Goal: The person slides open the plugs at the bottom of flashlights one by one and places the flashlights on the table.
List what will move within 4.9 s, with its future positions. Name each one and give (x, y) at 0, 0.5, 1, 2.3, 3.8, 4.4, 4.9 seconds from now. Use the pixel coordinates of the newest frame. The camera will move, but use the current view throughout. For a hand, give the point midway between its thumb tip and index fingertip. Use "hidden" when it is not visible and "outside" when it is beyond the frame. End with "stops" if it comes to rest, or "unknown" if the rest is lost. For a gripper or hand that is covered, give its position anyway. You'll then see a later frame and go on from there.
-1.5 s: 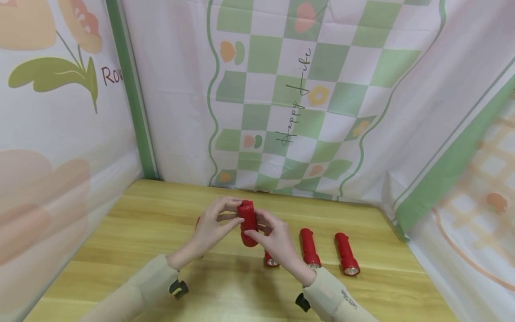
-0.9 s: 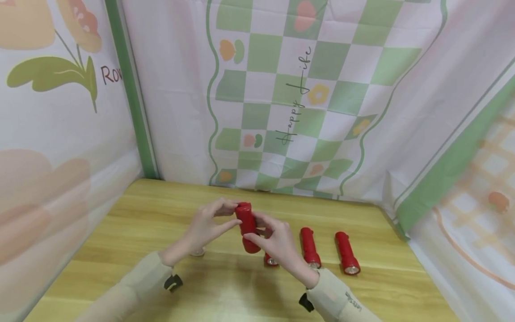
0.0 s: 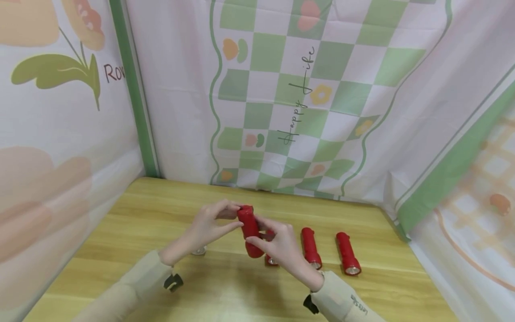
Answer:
left hand: (253, 218) (254, 217) (254, 215) (255, 214) (257, 210) (259, 208) (258, 205)

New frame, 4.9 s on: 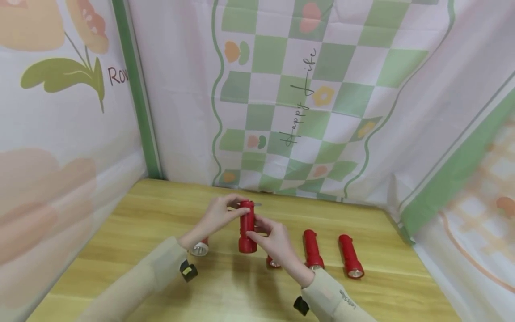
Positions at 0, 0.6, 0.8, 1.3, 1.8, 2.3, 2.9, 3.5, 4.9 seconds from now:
red flashlight: (247, 227) (245, 228) (244, 230) (242, 232) (240, 235) (239, 237) (238, 239) (237, 240) (242, 245)
left hand: (260, 206) (258, 207) (258, 210) (256, 213) (255, 217) (255, 219) (253, 222) (252, 224) (261, 213)
right hand: (259, 223) (257, 227) (257, 230) (253, 235) (251, 238) (252, 240) (249, 241) (248, 241) (261, 237)

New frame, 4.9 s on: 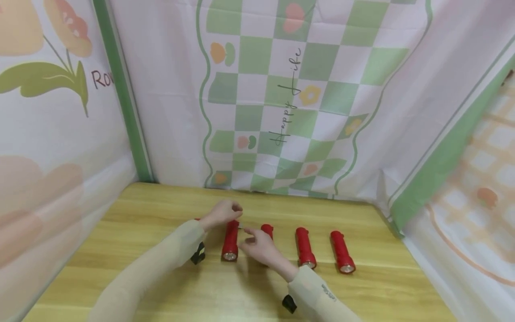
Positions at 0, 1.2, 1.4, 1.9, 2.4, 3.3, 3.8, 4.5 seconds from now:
red flashlight: (267, 233) (267, 233) (267, 233) (269, 245) (269, 246) (268, 245) (269, 241) (270, 236)
left hand: (253, 212) (276, 221) (277, 224) (279, 231) (278, 234) (278, 233) (280, 227) (280, 221)
right hand: (252, 236) (280, 233) (282, 235) (283, 240) (281, 241) (279, 241) (281, 237) (281, 233)

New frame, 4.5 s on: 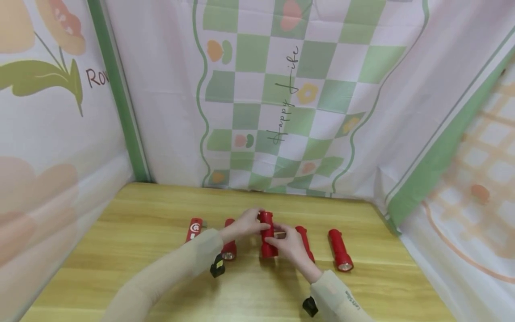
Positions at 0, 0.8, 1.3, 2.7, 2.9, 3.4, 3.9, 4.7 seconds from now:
left hand: (278, 220) (276, 216) (276, 218) (271, 217) (270, 218) (267, 219) stops

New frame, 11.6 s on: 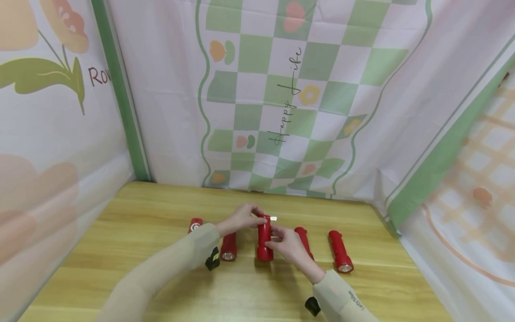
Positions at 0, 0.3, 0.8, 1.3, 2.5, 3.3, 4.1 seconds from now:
left hand: (275, 220) (275, 222) (276, 222) (276, 223) (274, 226) (276, 225) (291, 221)
right hand: (277, 236) (277, 237) (277, 237) (276, 239) (275, 240) (279, 238) (296, 235)

